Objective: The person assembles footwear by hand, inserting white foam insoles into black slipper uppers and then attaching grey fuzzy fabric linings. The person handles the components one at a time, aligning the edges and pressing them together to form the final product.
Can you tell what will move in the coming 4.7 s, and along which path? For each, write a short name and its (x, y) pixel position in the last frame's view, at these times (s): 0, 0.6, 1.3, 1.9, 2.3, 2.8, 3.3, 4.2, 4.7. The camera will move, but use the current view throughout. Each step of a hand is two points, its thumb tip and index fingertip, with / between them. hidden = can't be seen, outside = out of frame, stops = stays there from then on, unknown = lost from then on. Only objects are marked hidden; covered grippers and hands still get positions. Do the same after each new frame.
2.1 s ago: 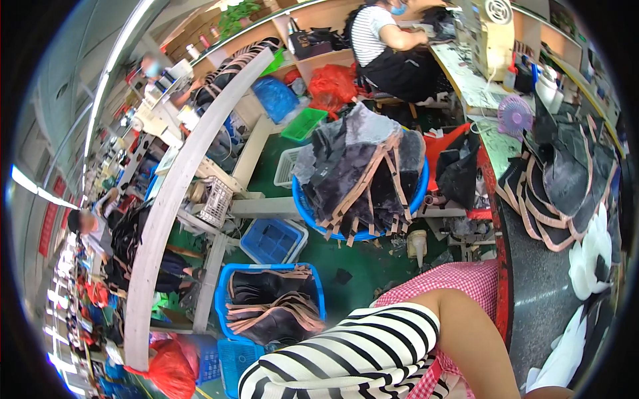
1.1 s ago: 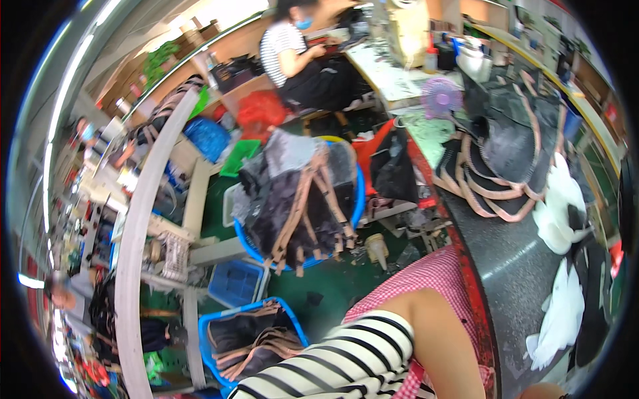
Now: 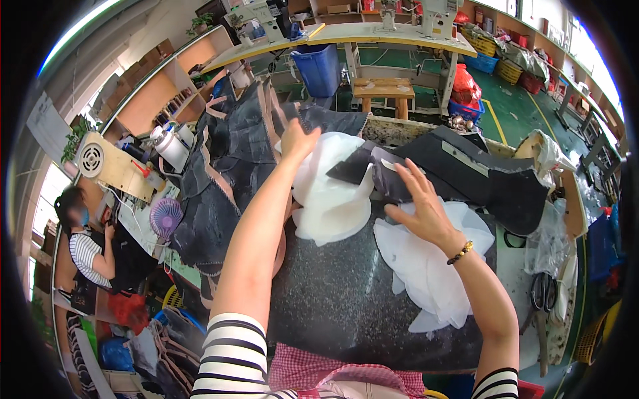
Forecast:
black leather shoe upper with pink trim: (318, 128) (311, 52) (356, 269) (365, 270) (365, 270) (365, 270) (331, 279) (306, 347) (306, 347)
white half-moon toe insert: (424, 254) (424, 254) (424, 254) (436, 267) (385, 334) (327, 330) (307, 322) (251, 312) (251, 312)
left hand: (318, 129)/(294, 118) outside (387, 317)/(396, 306) (439, 277)/(439, 271) (317, 319)/(323, 310) (285, 319)/(281, 318) (266, 297)/(263, 274) (341, 279)/(338, 256) (332, 251)/(323, 220)
right hand: (391, 211)/(397, 168) (364, 232)/(356, 200) (462, 277)/(458, 258) (458, 289)/(468, 266) (467, 315)/(444, 281) (343, 345)/(351, 331) (381, 287)/(387, 260) (372, 229)/(381, 209) (383, 227)/(381, 215)

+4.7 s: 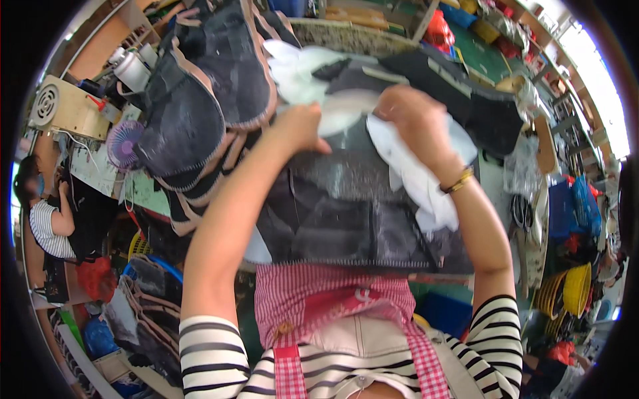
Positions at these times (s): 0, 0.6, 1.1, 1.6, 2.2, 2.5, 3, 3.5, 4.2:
black leather shoe upper with pink trim: (334, 229) (334, 229) (334, 229) (334, 229) (298, 216) (412, 312) (305, 182) (308, 225) (421, 213)
white half-moon toe insert: (257, 246) (257, 246) (257, 246) (257, 246) (226, 209) hidden hidden hidden hidden
white notched foam heel insert: (341, 112) (399, 228) (374, 237) (372, 232) hidden hidden hidden hidden hidden
left hand: (321, 149)/(312, 117) (378, 275)/(382, 236) (354, 245)/(349, 237) (343, 263)/(355, 246) (367, 257)/(383, 217) (373, 302)/(351, 275) (223, 213)/(249, 152) (220, 195)/(237, 177) (353, 206)/(373, 183)
right hand: (387, 117)/(387, 104) (417, 233)/(410, 212) (389, 259)/(387, 239) (379, 261)/(375, 246) (405, 231)/(398, 226) (409, 301)/(415, 261) (487, 92)/(487, 78) (468, 110)/(469, 100) (436, 256)/(436, 228)

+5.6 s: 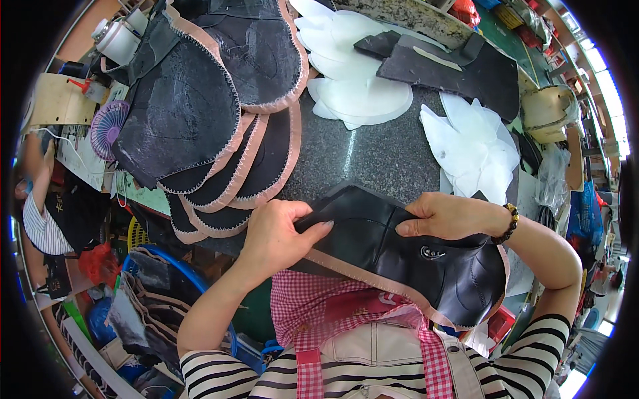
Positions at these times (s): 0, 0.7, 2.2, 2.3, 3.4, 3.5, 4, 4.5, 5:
black leather shoe upper with pink trim: (399, 249) (397, 279) (405, 393) (407, 393) (418, 367) (411, 377) (409, 378) (405, 387) (406, 382)
grey and black fuzzy lining: (384, 204) (479, 205) (437, 308) (437, 307) (439, 291) (441, 306) (436, 314) (437, 322) (421, 322)
left hand: (325, 227)/(314, 224) (345, 304)/(358, 268) outside/(357, 395) outside/(357, 395) (410, 355)/(404, 343) (409, 359)/(410, 347) (408, 368)/(428, 352) (409, 375)/(412, 364) (396, 377)/(395, 374)
right hand: (399, 231)/(415, 233) (423, 273)/(433, 240) (436, 378)/(443, 346) (438, 376)/(444, 346) (453, 349)/(477, 335) (460, 359)/(484, 361) (461, 354)/(467, 359) (448, 366)/(460, 349) (450, 350)/(478, 307)

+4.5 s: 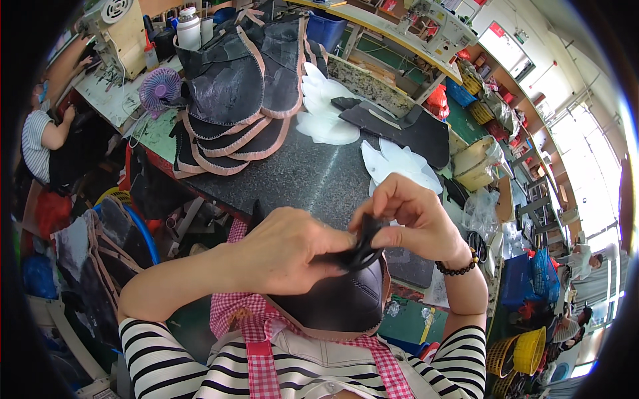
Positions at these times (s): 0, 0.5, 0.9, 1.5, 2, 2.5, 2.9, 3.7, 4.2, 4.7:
black leather shoe upper with pink trim: (337, 297) (341, 297) (352, 293) (348, 314) (351, 309) (357, 311) (352, 314) (345, 311) (338, 305) (364, 251)
grey and black fuzzy lining: (361, 239) (351, 242) (352, 244) (374, 247) (354, 244) (359, 243) (356, 246) (353, 258) (346, 247) (373, 196)
left hand: (340, 278)/(342, 260) (328, 284)/(327, 264) (316, 276)/(301, 263) (339, 301)/(336, 276) (342, 262)/(338, 255) (335, 273)/(341, 254) (337, 275)/(341, 258) (324, 287)/(319, 269) (328, 283)/(324, 267) (275, 208)/(265, 202)
right hand: (372, 245)/(374, 210) (373, 242)/(386, 203) (373, 255)/(387, 217) (378, 281)/(379, 268) (359, 271)/(370, 216) (361, 269)/(371, 254) (363, 272)/(367, 260) (379, 262)/(377, 246) (354, 271)/(357, 254) (413, 204)/(408, 202)

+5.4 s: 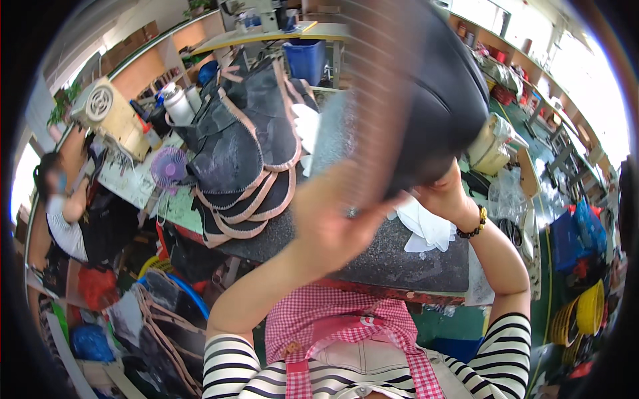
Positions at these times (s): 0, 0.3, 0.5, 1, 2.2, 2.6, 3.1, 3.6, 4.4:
black leather shoe upper with pink trim: (419, 100) (302, 229) (305, 222) (343, 203) (389, 227) (386, 245) (352, 229) (383, 251) (379, 285)
white half-moon toe insert: hidden (309, 228) (312, 221) (325, 207) hidden hidden (372, 230) hidden hidden
grey and black fuzzy lining: (337, 135) (366, 241) (368, 245) (360, 263) (383, 260) (354, 194) (366, 183) (371, 198) (375, 231)
left hand: (385, 206)/(385, 175) (408, 297)/(412, 272) (352, 241)/(324, 200) (315, 240)/(304, 235) (362, 246)/(372, 222) (333, 227)/(335, 227) (322, 212)/(331, 198) (339, 228)/(349, 219) (328, 265)/(342, 255)
right hand: (395, 195)/(393, 179) (457, 220)/(449, 199) (418, 229)/(404, 194) (377, 234)/(380, 221) (418, 238)/(391, 225) (386, 183)/(387, 160) (405, 228)/(384, 226) (395, 268)/(385, 241) (387, 262)/(392, 252)

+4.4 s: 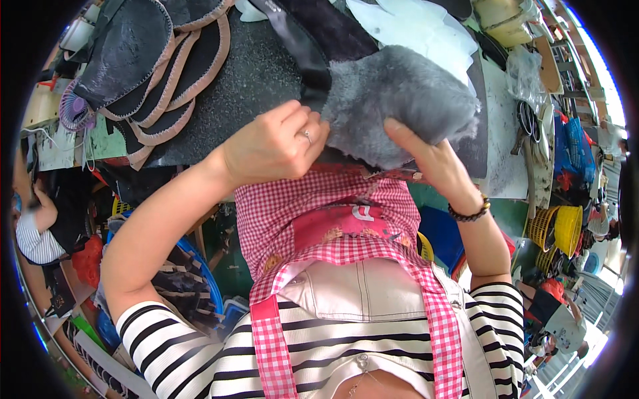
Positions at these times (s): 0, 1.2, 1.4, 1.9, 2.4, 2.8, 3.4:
black leather shoe upper with pink trim: (379, 168) (428, 147) (428, 147) (419, 144) (287, 157) (269, 128) (358, 344)
grey and black fuzzy lining: (369, 85) (365, 71) (365, 71) (345, 77) (282, 76) (291, 73) (349, 321)
left hand: (297, 142)/(315, 123) (319, 177)/(357, 154) (326, 179)/(357, 154) (306, 174)/(311, 165) (276, 164)/(251, 126) (207, 184)/(220, 160) (257, 326)/(258, 306)
right hand: (388, 132)/(390, 115) (420, 118)/(434, 119) (416, 104)/(436, 105) (449, 112)/(442, 87) (358, 97)/(304, 59) (323, 118)/(301, 72) (360, 335)/(382, 293)

